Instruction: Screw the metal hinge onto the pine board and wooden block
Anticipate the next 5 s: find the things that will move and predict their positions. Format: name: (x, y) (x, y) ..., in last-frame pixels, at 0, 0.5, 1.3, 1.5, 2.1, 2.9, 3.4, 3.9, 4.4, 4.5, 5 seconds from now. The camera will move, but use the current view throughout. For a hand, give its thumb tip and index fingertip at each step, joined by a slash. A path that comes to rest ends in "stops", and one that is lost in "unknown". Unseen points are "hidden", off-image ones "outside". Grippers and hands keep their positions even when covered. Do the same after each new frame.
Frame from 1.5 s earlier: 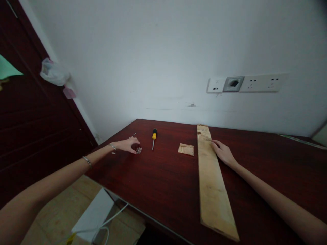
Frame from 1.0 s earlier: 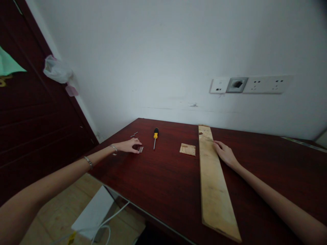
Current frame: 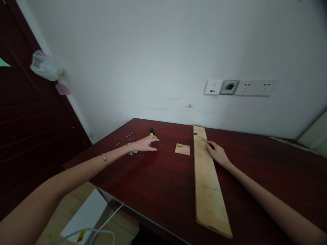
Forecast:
small metal hinge: (136, 150) (136, 150) (136, 149) (136, 149) (137, 150) (197, 132) (197, 135) stops
left hand: (157, 150)/(160, 142) (135, 155)/(140, 148) (133, 152)/(135, 152) (135, 152)/(135, 152) (134, 152)/(136, 150) (197, 136)/(198, 131) (196, 139)/(199, 134) (196, 142)/(200, 134) (194, 141)/(197, 135) stops
right hand: (207, 145)/(205, 142) (207, 145)/(206, 143) (207, 145)/(205, 143) (207, 145)/(205, 143) (208, 145)/(206, 142) (199, 130)/(198, 131) (198, 134)/(197, 133) (196, 135)/(196, 133) (198, 137)/(199, 132) stops

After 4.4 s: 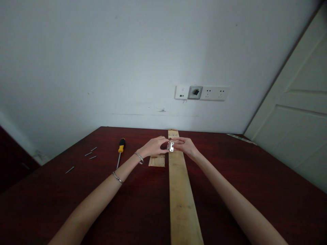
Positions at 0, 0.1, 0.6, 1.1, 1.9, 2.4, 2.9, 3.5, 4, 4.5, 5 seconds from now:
left hand: (168, 151)/(171, 144) (168, 151)/(170, 144) (167, 152)/(168, 143) (167, 151)/(169, 142) (170, 152)/(172, 143) (171, 153)/(172, 138) (171, 152)/(172, 138) (172, 153)/(173, 140) (172, 152)/(172, 139) (170, 144)/(173, 143) (174, 145)/(174, 140)

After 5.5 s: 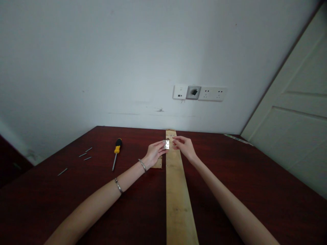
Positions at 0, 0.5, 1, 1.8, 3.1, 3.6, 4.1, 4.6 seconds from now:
small metal hinge: (167, 144) (168, 147) (168, 146) (169, 144) (171, 140) (171, 141) (169, 147) (166, 153)
left hand: (166, 142)/(166, 142) (166, 144)/(168, 145) (169, 143)/(169, 144) (169, 145)/(169, 143) (171, 143)/(174, 141) (169, 147)/(169, 133) (167, 151)/(171, 142) (165, 159)/(169, 150)
right hand: (173, 141)/(172, 139) (169, 146)/(170, 146) (167, 145)/(170, 145) (169, 144)/(171, 143) (171, 141)/(171, 140) (173, 139)/(172, 140) (170, 144)/(170, 145) (169, 151)/(168, 148)

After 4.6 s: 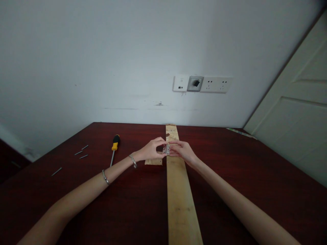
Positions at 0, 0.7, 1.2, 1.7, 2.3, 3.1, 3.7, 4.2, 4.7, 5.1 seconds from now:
small metal hinge: (166, 149) (165, 159) (166, 160) stops
small square wooden block: (154, 161) (154, 161) (154, 161) (154, 161) (154, 161) (154, 161) (158, 159) (160, 160) stops
left hand: (166, 155)/(170, 146) (167, 166)/(168, 156) (167, 167)/(168, 159) (168, 166)/(169, 158) (167, 167)/(169, 156) (160, 170)/(166, 152) (164, 166)/(168, 145) stops
right hand: (170, 147)/(168, 144) (175, 155)/(171, 155) (176, 161)/(169, 158) (175, 164)/(166, 162) stops

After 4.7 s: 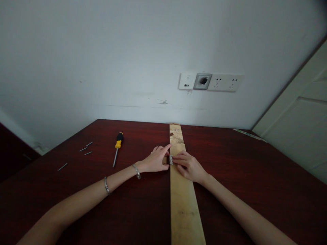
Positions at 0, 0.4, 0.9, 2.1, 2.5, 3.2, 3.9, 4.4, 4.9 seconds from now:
left hand: (167, 166)/(173, 145) (168, 166)/(173, 147) (167, 166)/(174, 147) (167, 164)/(172, 140) (167, 165)/(171, 139) (167, 165)/(171, 139) (158, 172)/(163, 153) (162, 171)/(163, 156) (162, 171)/(164, 156)
right hand: (177, 164)/(170, 163) (178, 165)/(170, 164) (178, 164)/(170, 164) (171, 163)/(169, 155) (169, 164)/(167, 155) (169, 165)/(167, 156) (169, 164)/(168, 157) (169, 164)/(168, 157) (171, 164)/(169, 154)

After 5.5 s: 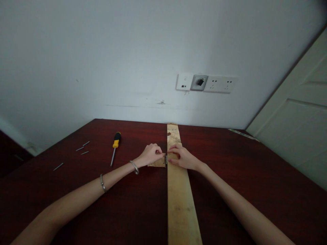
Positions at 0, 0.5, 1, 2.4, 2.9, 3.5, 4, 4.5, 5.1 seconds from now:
left hand: (164, 154)/(161, 156) (164, 155)/(162, 159) (165, 155)/(162, 159) (160, 163)/(161, 151) (158, 169)/(161, 155) (165, 167)/(167, 153) (166, 166)/(167, 156) (166, 166)/(166, 156) (160, 164)/(162, 150)

